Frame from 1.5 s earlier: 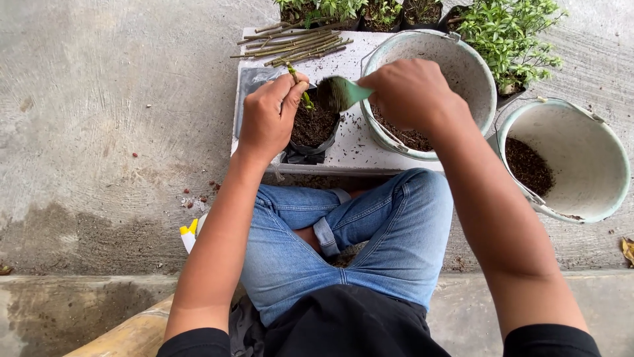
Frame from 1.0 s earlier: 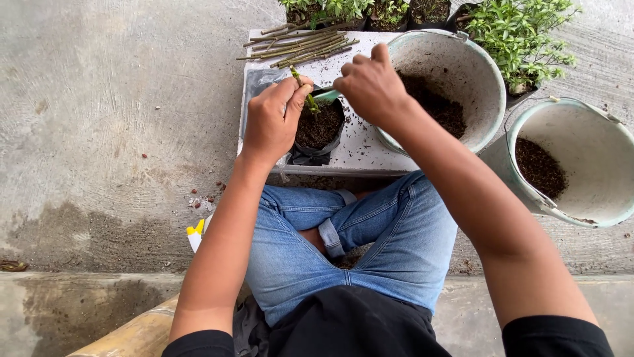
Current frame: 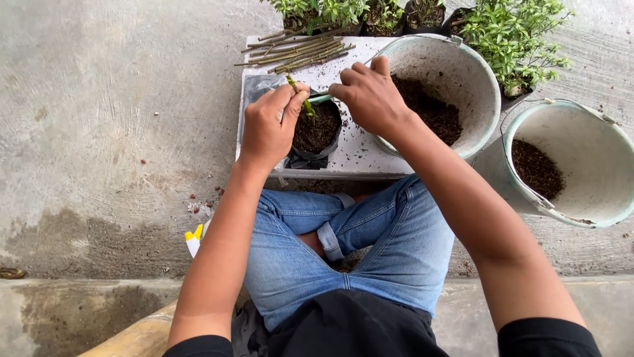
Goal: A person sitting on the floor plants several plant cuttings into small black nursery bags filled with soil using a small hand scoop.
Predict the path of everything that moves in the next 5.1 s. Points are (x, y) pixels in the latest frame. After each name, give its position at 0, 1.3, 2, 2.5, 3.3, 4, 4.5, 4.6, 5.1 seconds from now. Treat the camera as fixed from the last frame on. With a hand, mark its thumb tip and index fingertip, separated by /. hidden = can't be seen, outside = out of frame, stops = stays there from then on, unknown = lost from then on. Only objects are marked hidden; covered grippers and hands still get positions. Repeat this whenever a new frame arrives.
mint green perforated scoop: (318, 99) (444, 84) (437, 100) (466, 91) (491, 119) (420, 110) (422, 96) (427, 97) (441, 81)
bare wooden stick: hidden (340, 82) (334, 58) (236, 131) (568, 195) (527, 179) (527, 178) (529, 177) (568, 234)
left hand: (304, 95)/(306, 91) (290, 93)/(292, 88) (297, 77)/(293, 76) (239, 186)/(244, 185) (512, 179)/(503, 148) (422, 135)/(423, 124) (410, 111)/(416, 103) (409, 108)/(422, 98) (416, 102)/(418, 89)
right hand: (341, 93)/(332, 94) (470, 99)/(469, 91) (460, 111)/(461, 103) (471, 118)/(479, 97) (513, 213)/(491, 212) (500, 217)/(477, 213) (500, 203)/(480, 205) (502, 202)/(482, 204) (501, 220)/(492, 210)

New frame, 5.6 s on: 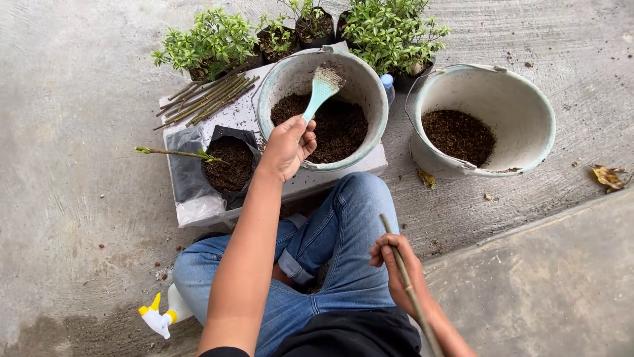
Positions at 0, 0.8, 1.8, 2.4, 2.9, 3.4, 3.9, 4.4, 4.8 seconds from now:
mint green perforated scoop: (322, 91) (320, 109) (314, 126) stops
bare wooden stick: (408, 286) (377, 267) (345, 159) (346, 159) (342, 157) (345, 157) (340, 158) stops
left hand: (301, 121)/(312, 118) (307, 141)/(304, 144) (312, 161)/(319, 151) (312, 163)/(319, 153) (310, 161)/(318, 151) stops
right hand: (382, 249)/(376, 244) (378, 301)/(385, 254) (366, 187)/(353, 170) (365, 182)/(356, 168) (362, 184)/(354, 168) (362, 184)/(353, 166) (357, 188)/(348, 171) (353, 186)/(345, 168) (355, 189)/(347, 174)

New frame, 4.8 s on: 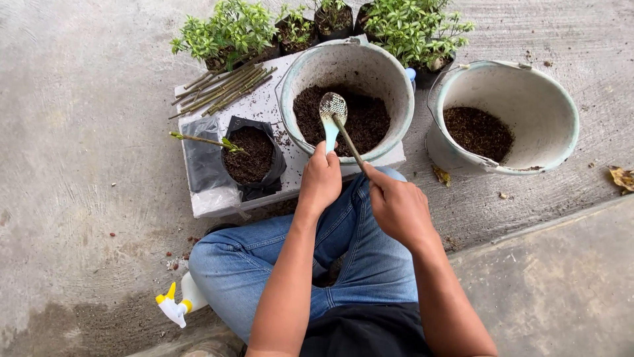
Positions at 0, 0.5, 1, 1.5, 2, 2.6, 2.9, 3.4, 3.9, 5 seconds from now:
bare wooden stick: (357, 155) (353, 152) (349, 150) (346, 149) (348, 152) (344, 137) (352, 157) (350, 156) (353, 155) (351, 132)
right hand: (374, 186)/(365, 170) (372, 183)/(361, 164) (368, 180)/(358, 163) (367, 179)/(356, 161) (365, 180)/(356, 163) (365, 158)/(353, 142) (376, 189)/(364, 169) (370, 186)/(359, 167) (372, 183)/(363, 168) (368, 156)/(359, 139)

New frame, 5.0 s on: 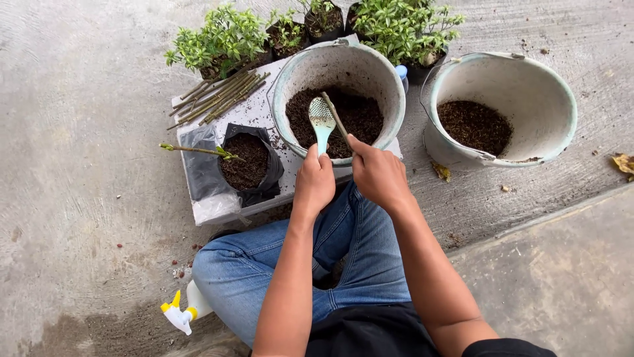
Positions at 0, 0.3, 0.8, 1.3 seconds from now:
bare wooden stick: (344, 133) (354, 158) stops
right hand: (361, 156)/(352, 140) (375, 190)/(365, 172) (378, 192)/(368, 173) (375, 184)/(366, 167)

